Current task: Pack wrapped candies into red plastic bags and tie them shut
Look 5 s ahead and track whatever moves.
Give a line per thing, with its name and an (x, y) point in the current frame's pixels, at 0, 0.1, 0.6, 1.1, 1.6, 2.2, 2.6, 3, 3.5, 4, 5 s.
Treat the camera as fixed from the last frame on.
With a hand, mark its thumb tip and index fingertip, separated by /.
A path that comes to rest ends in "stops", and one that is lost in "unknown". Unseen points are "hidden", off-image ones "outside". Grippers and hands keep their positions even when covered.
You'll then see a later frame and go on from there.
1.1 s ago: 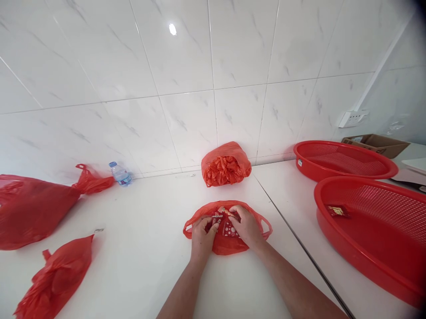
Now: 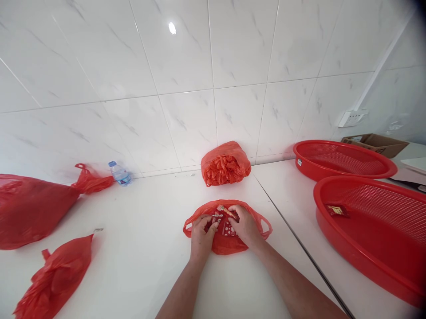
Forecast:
red polka-dot candy packet: (229, 229) (229, 229) (229, 229) (231, 228) (227, 223) (224, 225) (225, 227) (225, 224) (228, 217) (230, 216) hidden
dark red candy packet with white lettering: (216, 220) (216, 220) (217, 220) (218, 220) (218, 215) (219, 215) (219, 215) (219, 215) (218, 220) (221, 223) (225, 225)
red and pink candy packet: (224, 210) (224, 210) hidden hidden hidden hidden hidden hidden hidden hidden (215, 220)
left hand: (216, 222)/(217, 221) (216, 222)/(216, 220) (214, 224)/(215, 218) (212, 224)/(214, 217) (220, 225)/(219, 222) (213, 222)/(216, 227) (219, 227)/(221, 227) (217, 224)/(217, 220) (212, 224)/(214, 218) (212, 227)/(216, 216) (213, 231)/(214, 214)
right hand: (233, 218)/(228, 212) (233, 218)/(228, 212) (232, 217)/(231, 218) (232, 233)/(235, 231) (225, 227)/(231, 225) (226, 229)/(229, 231) (225, 229)/(230, 232) (225, 227)/(232, 230) (228, 222)/(234, 221) (229, 222)/(228, 207) (224, 231)/(219, 215)

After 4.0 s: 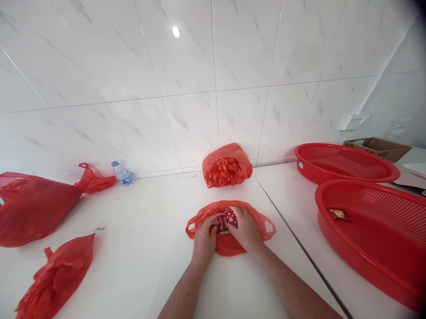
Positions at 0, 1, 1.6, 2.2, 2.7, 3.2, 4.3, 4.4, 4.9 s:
red plastic bag with candies: (229, 232) (229, 232) (229, 232) (229, 232) (229, 232) (229, 232) (232, 236) (232, 235) (236, 240)
red polka-dot candy packet: (231, 217) hidden hidden hidden hidden hidden (238, 229) (239, 231) hidden
dark red candy packet with white lettering: (222, 224) (227, 226) (228, 225) (228, 226) (228, 226) (227, 225) (229, 232) (229, 235) hidden
red and pink candy packet: hidden (216, 221) (216, 221) (217, 221) (217, 222) (219, 221) (216, 232) (217, 233) hidden
left hand: (213, 228)/(218, 217) (214, 233)/(216, 215) (214, 233)/(215, 214) (214, 232)/(215, 214) (216, 234)/(215, 213) (216, 241)/(221, 216) (190, 228)/(190, 234) (186, 214)/(186, 219) (197, 191)/(198, 192)
right hand: (230, 223)/(229, 208) (225, 232)/(220, 217) (227, 231)/(221, 215) (227, 231)/(221, 215) (226, 232)/(221, 215) (228, 229)/(221, 216) (265, 233)/(270, 231) (267, 221)/(274, 231) (266, 170)/(260, 180)

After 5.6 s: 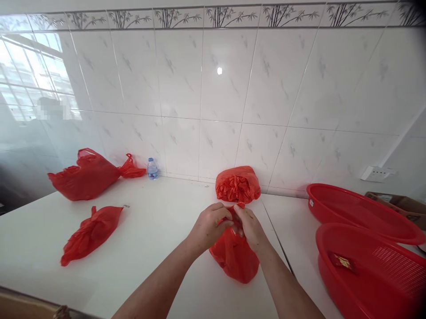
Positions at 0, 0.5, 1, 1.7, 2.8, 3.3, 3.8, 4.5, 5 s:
red plastic bag with candies: (235, 253) (237, 251) (236, 254) (233, 247) (135, 213) stops
red bag stuffed with spare bags: (238, 185) (238, 185) (238, 185) (238, 185) (238, 185) (236, 186) (232, 195) (232, 191) (232, 187)
thin red plastic bag: hidden hidden hidden hidden hidden hidden hidden (246, 225) (259, 217)
left hand: (228, 222)/(232, 225) (224, 222)/(225, 232) (215, 233)/(221, 233) (216, 251)/(217, 226) (205, 234)/(208, 226) (206, 230)/(209, 216) (219, 219)/(234, 210) (224, 205)/(234, 195) (221, 198)/(226, 192)
right hand: (236, 205)/(228, 219) (238, 227)/(233, 217) (245, 227)/(238, 224) (253, 232)/(249, 229) (235, 216)/(235, 202) (237, 207)/(238, 202) (236, 212)/(234, 213) (252, 231)/(251, 231) (281, 219)/(280, 224)

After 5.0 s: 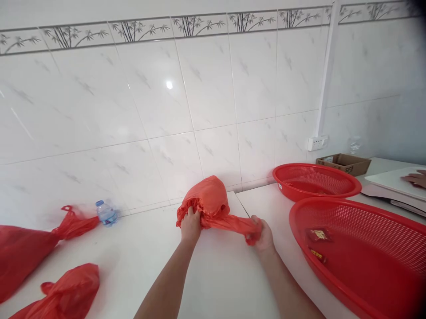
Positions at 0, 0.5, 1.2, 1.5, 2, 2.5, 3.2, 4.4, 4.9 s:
thin red plastic bag: (236, 226) (233, 255) (231, 271) (210, 254) (215, 258) (224, 242) (214, 240) (210, 247) (206, 254)
left hand: (195, 220)/(199, 210) (199, 233)/(196, 218) (212, 274)/(215, 263) (184, 265)/(186, 260) (215, 290)/(224, 298) (197, 277)/(203, 269) (171, 270)/(169, 265) (207, 287)/(211, 296) (142, 267)/(137, 273)
right hand: (256, 219)/(258, 224) (251, 217)/(252, 221) (242, 229)/(244, 232) (251, 224)/(254, 225) (226, 244)/(220, 250) (236, 226)/(240, 231) (240, 225)/(237, 224) unknown

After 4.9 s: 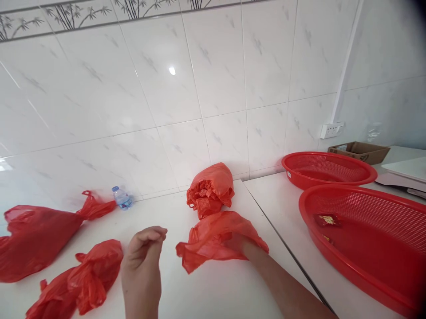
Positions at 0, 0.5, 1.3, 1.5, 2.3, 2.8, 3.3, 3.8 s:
thin red plastic bag: (218, 233) (214, 239) (223, 244) (222, 248) (217, 247) (222, 247) stops
left hand: (165, 239)/(161, 245) (204, 241)/(214, 224) (215, 257)/(224, 243) (225, 283)/(229, 286) (208, 256)/(206, 235) (225, 262)/(219, 268) (192, 243)/(185, 232) (200, 240)/(199, 235)

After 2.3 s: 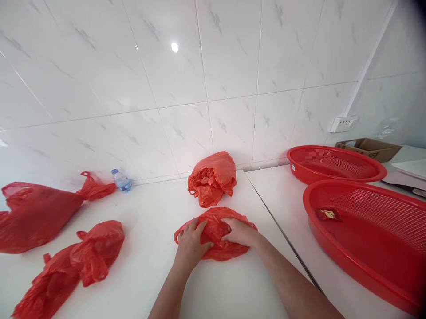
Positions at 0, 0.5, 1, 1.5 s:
left hand: (208, 241)/(206, 222) (225, 248)/(218, 253) (192, 228)/(186, 218) (200, 227)/(199, 222)
right hand: (223, 238)/(220, 222) (231, 211)/(231, 217) (237, 209)/(232, 213) (230, 211)/(225, 207)

